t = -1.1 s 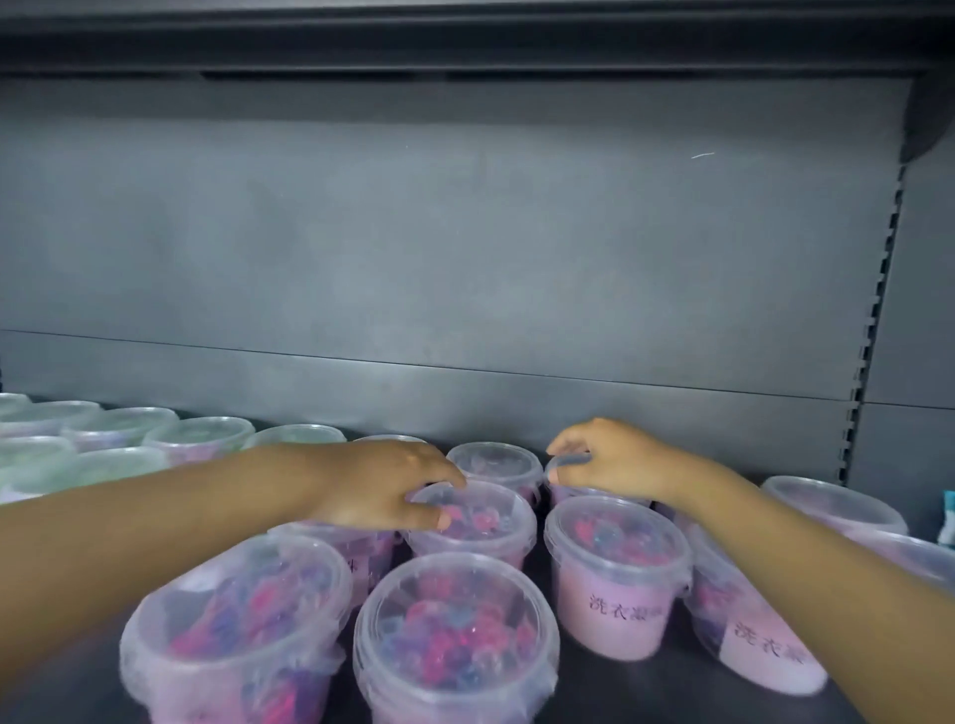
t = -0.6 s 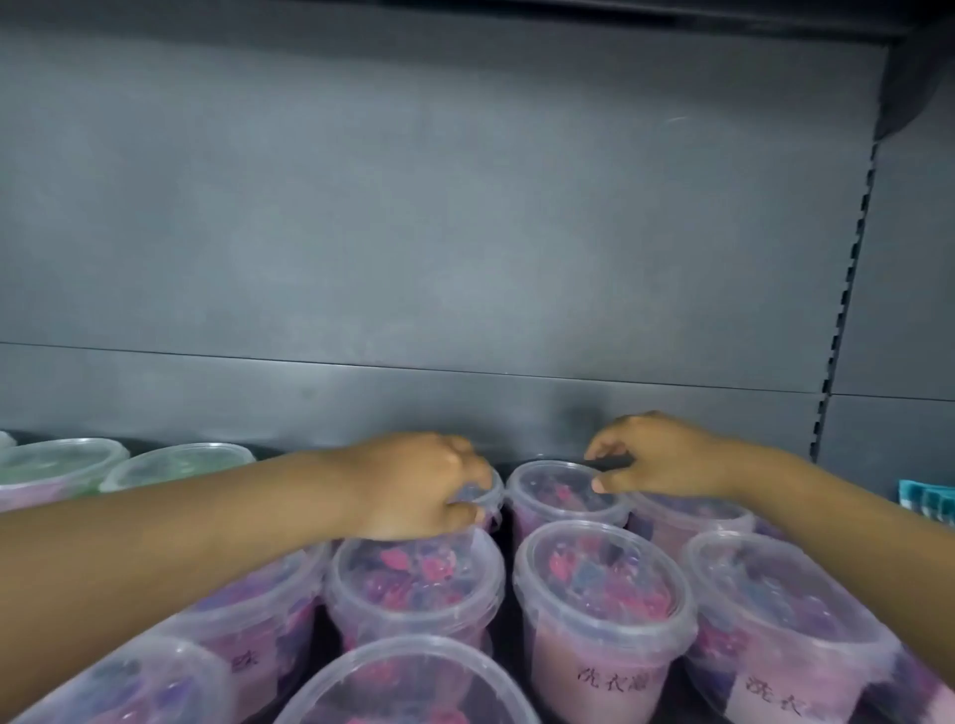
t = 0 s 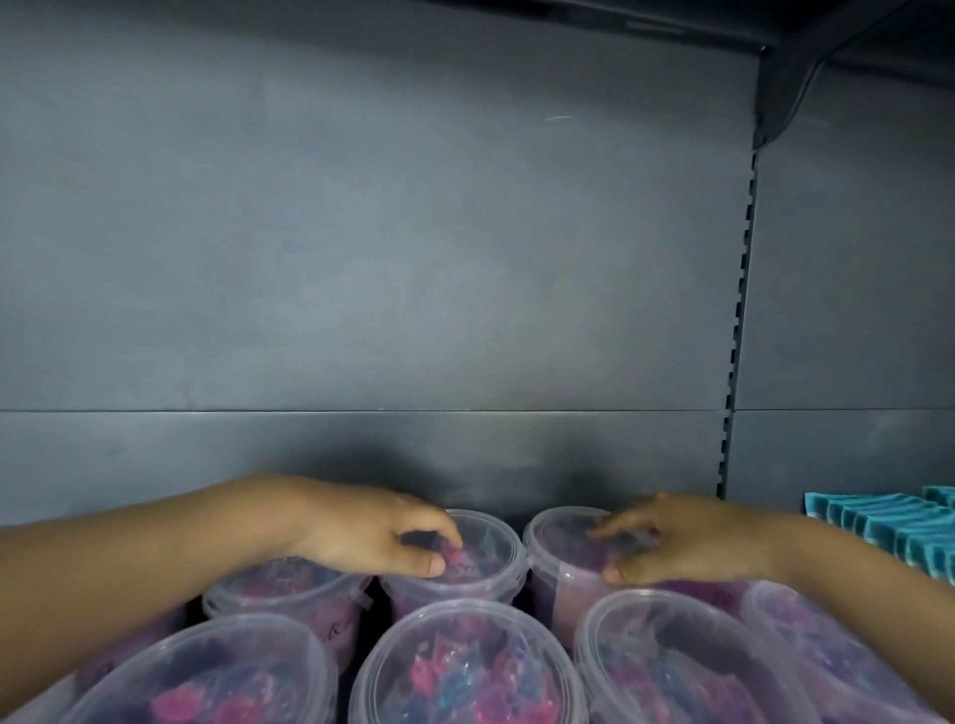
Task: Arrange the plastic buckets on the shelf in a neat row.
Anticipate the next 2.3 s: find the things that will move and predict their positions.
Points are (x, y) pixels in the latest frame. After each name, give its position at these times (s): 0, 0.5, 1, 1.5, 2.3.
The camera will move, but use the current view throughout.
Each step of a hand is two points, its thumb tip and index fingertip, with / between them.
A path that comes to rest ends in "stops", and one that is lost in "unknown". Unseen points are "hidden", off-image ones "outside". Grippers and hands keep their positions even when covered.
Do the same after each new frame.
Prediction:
left hand: (450, 569)/(472, 549) (469, 563)/(488, 538) (450, 547)/(467, 537) (465, 558)/(474, 552) (519, 648)/(501, 554)
right hand: (598, 571)/(570, 523) (580, 567)/(572, 532) (599, 569)/(570, 533) (579, 558)/(566, 535) (612, 604)/(577, 553)

